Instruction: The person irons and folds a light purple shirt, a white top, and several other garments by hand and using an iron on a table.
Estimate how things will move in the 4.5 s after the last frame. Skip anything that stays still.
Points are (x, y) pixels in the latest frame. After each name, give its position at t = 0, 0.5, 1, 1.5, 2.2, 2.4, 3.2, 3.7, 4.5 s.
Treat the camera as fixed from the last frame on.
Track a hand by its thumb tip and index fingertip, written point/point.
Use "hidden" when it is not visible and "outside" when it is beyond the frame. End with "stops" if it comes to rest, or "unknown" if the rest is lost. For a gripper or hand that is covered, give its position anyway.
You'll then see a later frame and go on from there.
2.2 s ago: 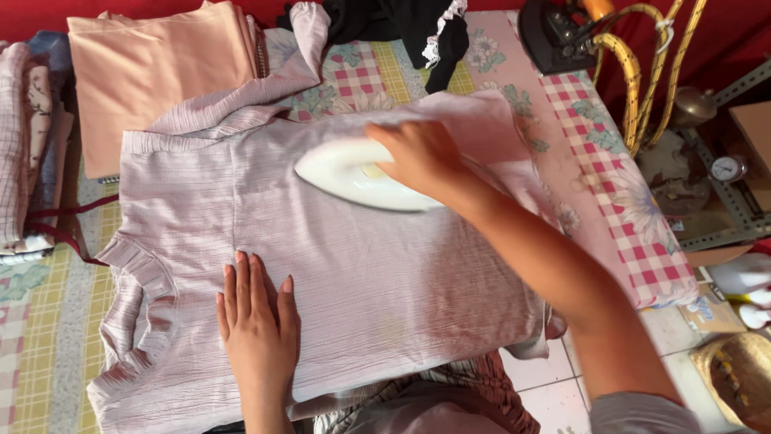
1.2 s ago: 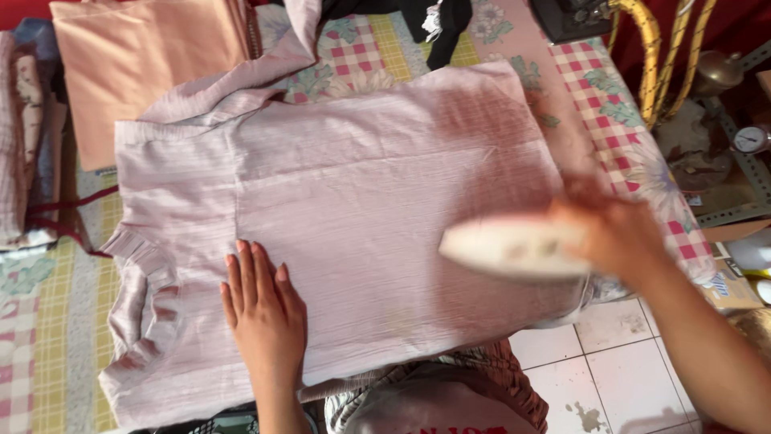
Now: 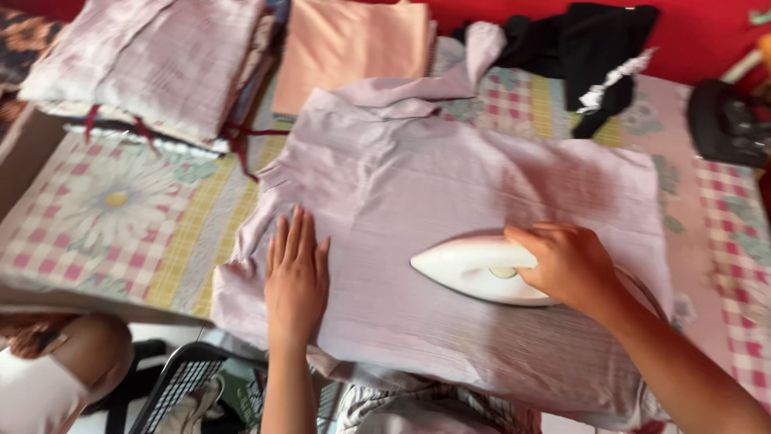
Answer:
white electric iron: (494, 270) (321, 163) (574, 199) (437, 288) (592, 257) (712, 250) (755, 264) stops
light purple shirt: (440, 235) (440, 235) (440, 235) (440, 235) (440, 235) (440, 235) (461, 236) (432, 285) (580, 86)
left hand: (331, 245)/(312, 215) (302, 234)/(286, 205) (314, 234)/(288, 207) (286, 237)/(284, 210) (332, 232)/(312, 202) (332, 233)/(312, 203) (402, 113)/(406, 98) (327, 254)/(316, 173) outside
right hand: (515, 264)/(503, 225) (337, 127)/(336, 122) (569, 203)/(587, 187) (483, 283)/(460, 240) (598, 251)/(611, 234) (719, 246)/(745, 238) (591, 154)/(598, 140) (544, 330)/(548, 266) outside

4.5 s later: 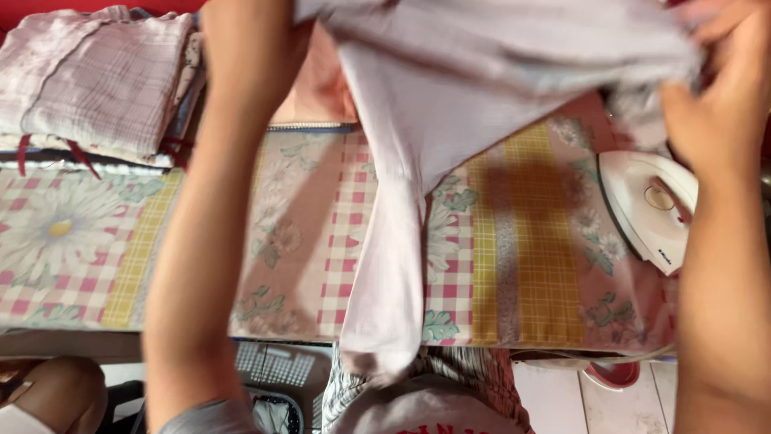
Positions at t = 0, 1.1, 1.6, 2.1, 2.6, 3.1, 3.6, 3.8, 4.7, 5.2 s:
light purple shirt: (464, 84) outside (454, 148) (448, 236) (442, 239) (436, 239) (431, 246) (424, 251) (416, 239) (431, 244)
right hand: (693, 89)/(721, 40) outside (557, 211)/(549, 202) (606, 317)/(584, 296) (395, 223)/(375, 197) (353, 144)/(323, 107) (314, 118)/(312, 108) (263, 146)/(265, 139) (566, 318)/(551, 295) (549, 135)/(552, 115)

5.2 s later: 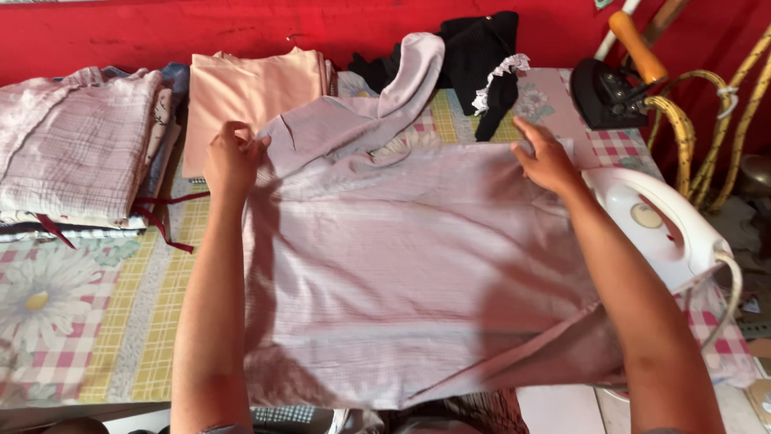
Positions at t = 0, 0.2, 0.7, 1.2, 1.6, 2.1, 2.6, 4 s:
light purple shirt: (410, 265) (410, 248) (382, 257) (388, 253) (387, 248) (393, 259) (385, 256) (385, 256)
left hand: (268, 140)/(243, 129) (238, 119)/(230, 119) (301, 307)/(283, 260) (258, 329)/(228, 304) (244, 323)/(195, 300) (244, 335)/(246, 302) (295, 313)/(296, 283) (325, 186)/(311, 148)
right hand: (518, 144)/(519, 123) (515, 146)/(516, 137) (540, 267)/(525, 236) (585, 340)/(584, 326) (649, 348)/(646, 350) (656, 405)/(664, 411) (614, 338)/(620, 314) (488, 186)/(501, 150)

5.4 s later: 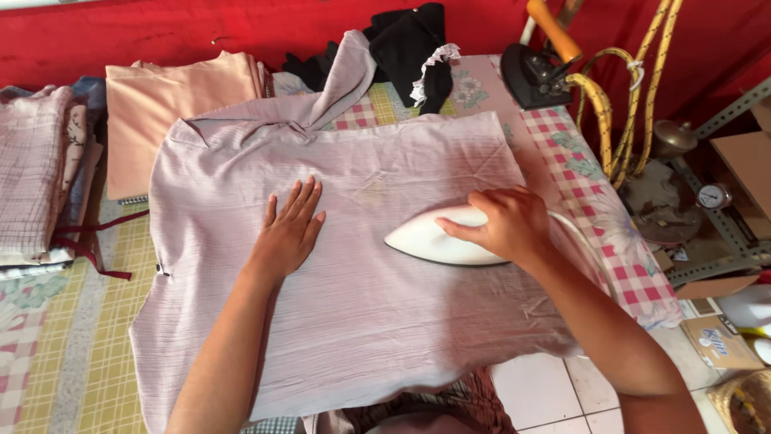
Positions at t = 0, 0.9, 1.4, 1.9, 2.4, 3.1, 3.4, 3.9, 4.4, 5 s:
white electric iron: (458, 236) (434, 247) (398, 161) (496, 200) (488, 208) (389, 206) (326, 194) (202, 226) (306, 267) (260, 325)
left hand: (322, 218)/(316, 183) (314, 216)/(303, 188) (303, 205)/(298, 181) (309, 215)/(297, 185) (313, 218)/(301, 187) (291, 217)/(283, 187) (196, 208)/(189, 176) (145, 308)/(133, 284) (120, 368)/(102, 329) (156, 317)/(149, 274)
right hand: (448, 223)/(481, 213) (428, 235)/(456, 222) (383, 126)/(428, 139) (490, 171)/(514, 173) (486, 182)/(499, 186) (368, 186)/(404, 183) (294, 180)/(332, 170) (147, 208)/(210, 193) (275, 267)/(312, 242) (220, 339)/(264, 294)

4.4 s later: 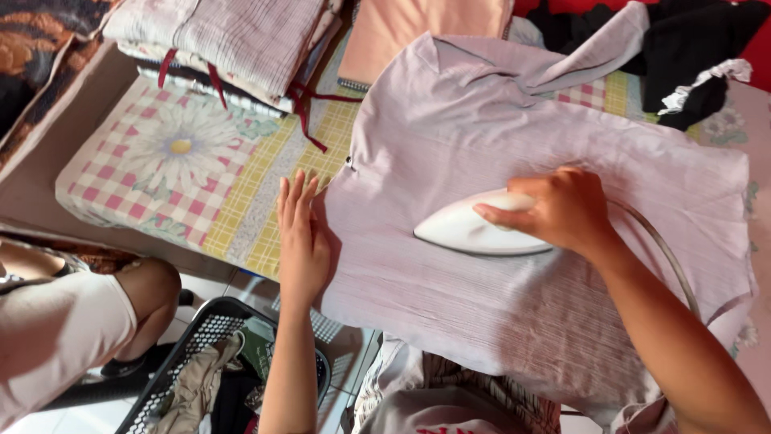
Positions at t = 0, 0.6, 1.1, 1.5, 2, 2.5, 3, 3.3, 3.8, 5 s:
white electric iron: (488, 224) (436, 252) (694, 293) (707, 400) (638, 275) (699, 220) (583, 175) outside outside hidden
light purple shirt: (518, 217) (518, 217) (518, 217) (518, 217) (518, 217) (518, 217) (518, 217) (518, 217) (518, 217) (519, 234)
left hand: (311, 218)/(314, 179) (361, 195)/(377, 157) (496, 268)/(504, 230) (490, 268)/(498, 233) (538, 205)/(559, 162) (507, 148)/(518, 118) (476, 112)/(465, 78) (512, 157)/(508, 123) (515, 154)/(514, 120) (345, 328)/(336, 327)
right hand: (478, 212)/(518, 208) (408, 246)/(453, 229) (696, 272)/(708, 275) (706, 409)/(725, 391) (609, 259)/(645, 259) (685, 187)/(685, 195) (535, 136)/(574, 150) outside outside (398, 339)/(405, 287)

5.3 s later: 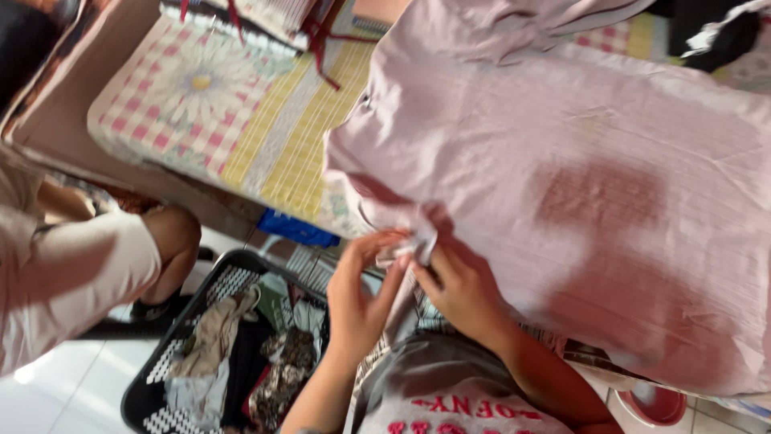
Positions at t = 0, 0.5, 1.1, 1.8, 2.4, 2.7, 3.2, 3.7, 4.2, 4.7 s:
light purple shirt: (548, 187) (572, 184) (571, 174) (571, 166) (570, 172) (587, 157) (580, 158) (574, 176) (560, 164) (570, 168)
left hand: (405, 260)/(394, 239) (469, 301)/(464, 236) (441, 268)/(431, 179) (434, 164)/(425, 143) (383, 134)/(376, 123) (397, 84)/(383, 80) (355, 142)/(345, 147) (337, 148)/(341, 137) (354, 162)/(341, 138) (358, 174)/(336, 145)
right hand: (417, 270)/(425, 256) (447, 246)/(458, 243) (470, 235)/(466, 223) (563, 227)/(557, 206) (608, 398)/(634, 367) (753, 332)/(742, 319) (766, 321)/outside (717, 315)/(735, 313) (745, 316)/(762, 319) (742, 315)/outside

